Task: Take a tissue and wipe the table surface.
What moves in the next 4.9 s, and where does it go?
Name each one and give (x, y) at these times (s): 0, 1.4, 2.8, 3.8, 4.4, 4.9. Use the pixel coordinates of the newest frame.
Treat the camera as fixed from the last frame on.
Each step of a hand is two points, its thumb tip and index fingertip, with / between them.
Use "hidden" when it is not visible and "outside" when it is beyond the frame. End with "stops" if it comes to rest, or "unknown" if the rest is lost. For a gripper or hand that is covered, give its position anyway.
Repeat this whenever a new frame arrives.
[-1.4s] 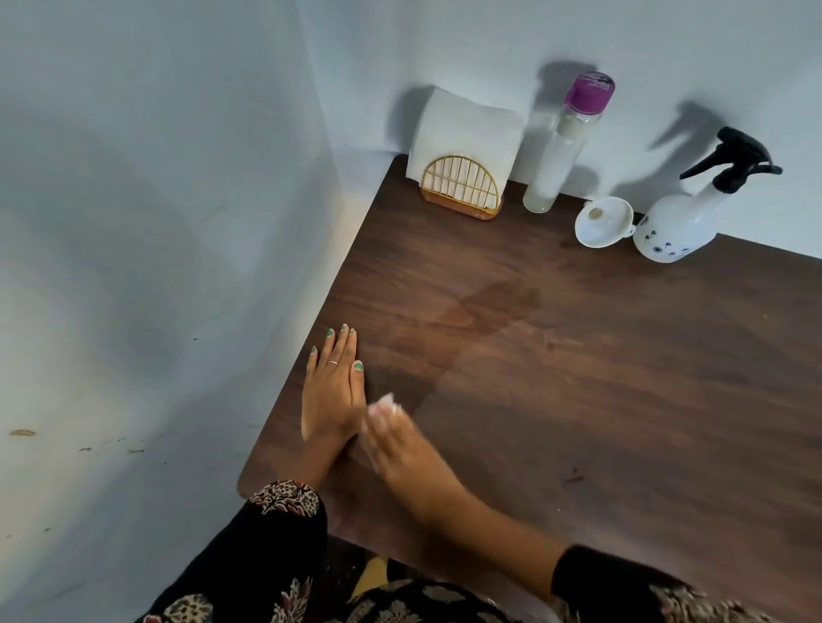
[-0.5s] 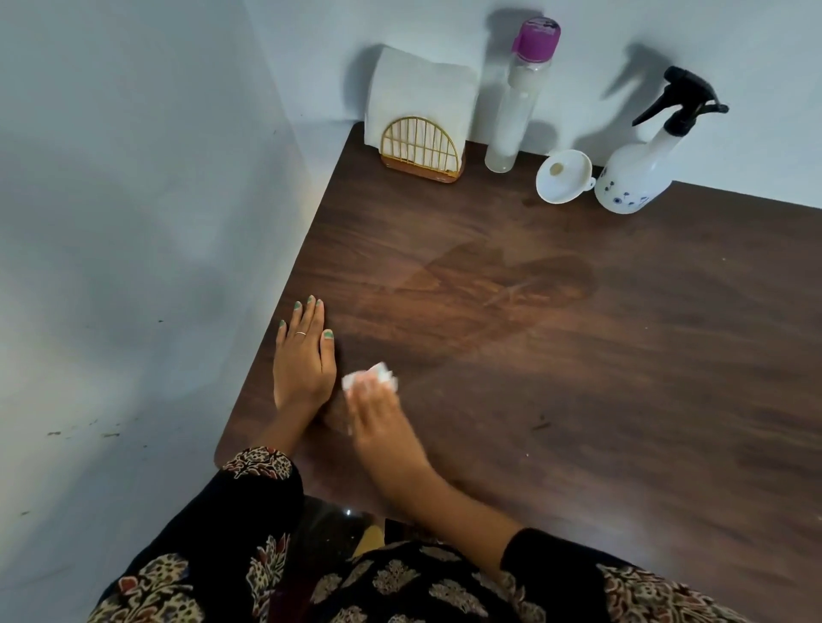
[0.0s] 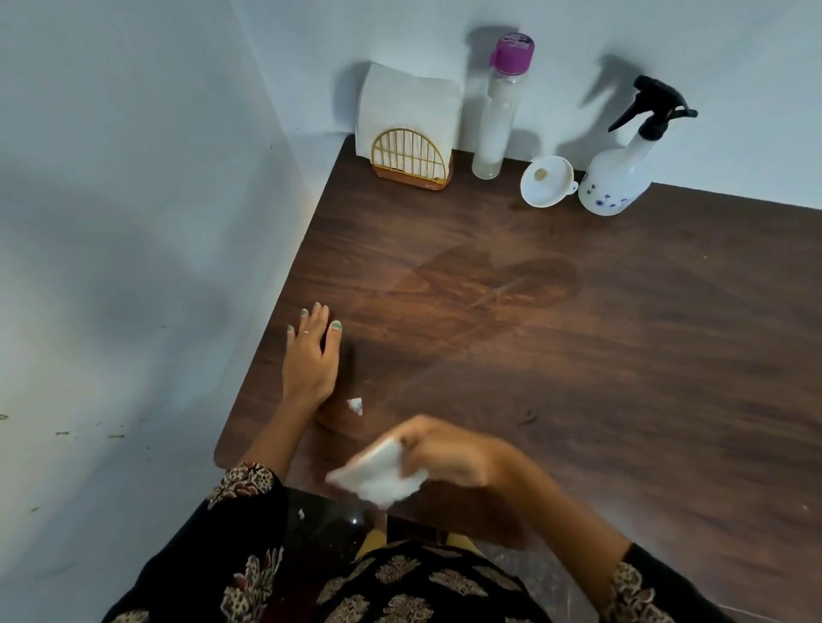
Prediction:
white paper tissue: (378, 474) (437, 365) (522, 255) (349, 334) (437, 249) (362, 344)
left hand: (334, 326)/(328, 309) (439, 352)/(446, 354) (336, 307)/(312, 272) (324, 292)/(314, 266) stops
right hand: (407, 469)/(364, 461) (463, 353)/(448, 358) (506, 279)/(516, 243) (347, 359)/(356, 368) (438, 254)/(434, 254) (357, 364)/(349, 352)

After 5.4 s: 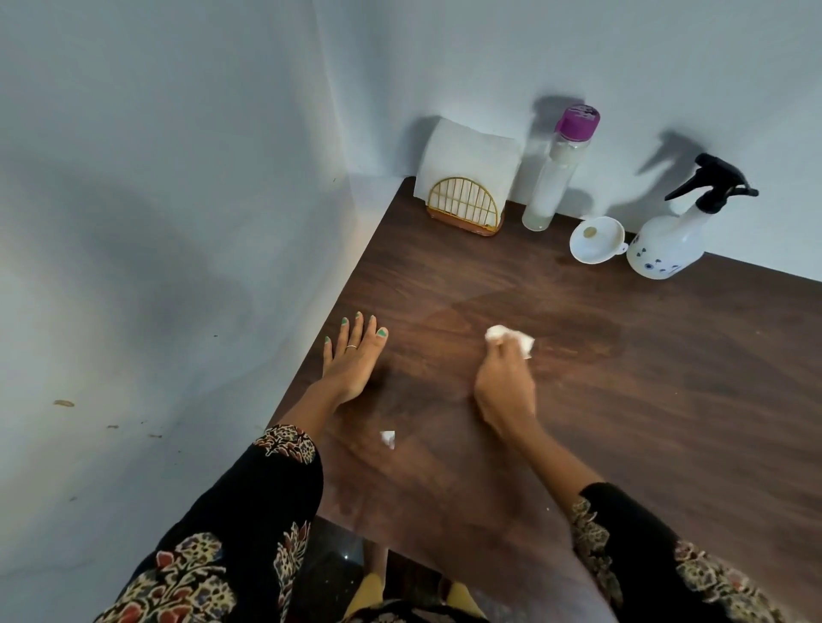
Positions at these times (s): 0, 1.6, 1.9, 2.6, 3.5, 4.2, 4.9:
white paper tissue: (510, 339) (378, 462) (621, 326) (514, 361) (323, 460) (444, 459) (402, 546)
left hand: (381, 333)/(371, 315) (375, 336)/(369, 321) (377, 337)/(370, 320) (379, 347)/(368, 332) (296, 324)/(315, 323) (357, 361)/(355, 352) (374, 371)/(366, 366)
right hand: (494, 367)/(499, 345) (393, 483)/(385, 475) (629, 341)/(622, 328) (514, 377)/(502, 367) (350, 474)/(342, 478) (452, 475)/(443, 466) (409, 575)/(404, 574)

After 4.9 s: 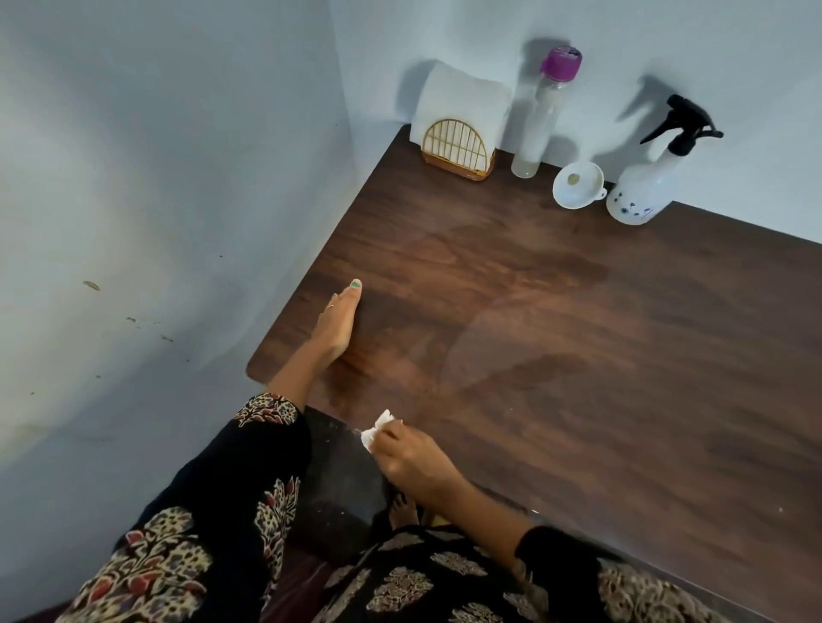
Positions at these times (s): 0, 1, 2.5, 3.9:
white paper tissue: (376, 430) (336, 415) (437, 349) outside
left hand: (358, 280)/(352, 285) (340, 305)/(337, 296) (438, 350)/(428, 350) outside
right hand: (380, 452)/(377, 454) (356, 435)/(363, 445) (442, 360)/(440, 347) outside

